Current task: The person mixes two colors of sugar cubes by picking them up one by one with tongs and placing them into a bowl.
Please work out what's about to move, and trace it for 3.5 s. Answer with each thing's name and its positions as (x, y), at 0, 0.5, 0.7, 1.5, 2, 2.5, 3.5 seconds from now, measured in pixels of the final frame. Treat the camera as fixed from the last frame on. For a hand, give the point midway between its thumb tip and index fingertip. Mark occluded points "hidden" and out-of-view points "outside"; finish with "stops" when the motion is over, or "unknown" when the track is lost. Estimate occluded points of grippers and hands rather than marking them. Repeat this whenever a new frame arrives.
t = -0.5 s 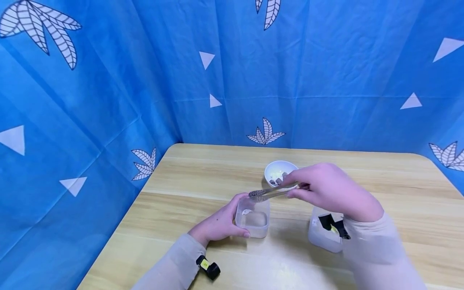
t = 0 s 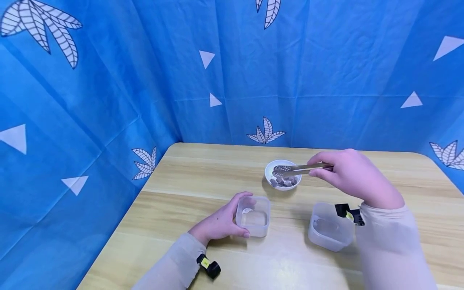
metal tongs: (299, 169) (298, 173) (286, 182) (273, 196) (294, 175) (308, 170) (351, 179)
brown sugar cube: hidden hidden hidden hidden (275, 180) (287, 175) hidden
left hand: (248, 214) (248, 214) (248, 214) (248, 218) (248, 215) (248, 214) (238, 196)
right hand: (307, 171) (304, 175) (292, 183) (276, 196) (301, 176) (314, 169) (359, 180)

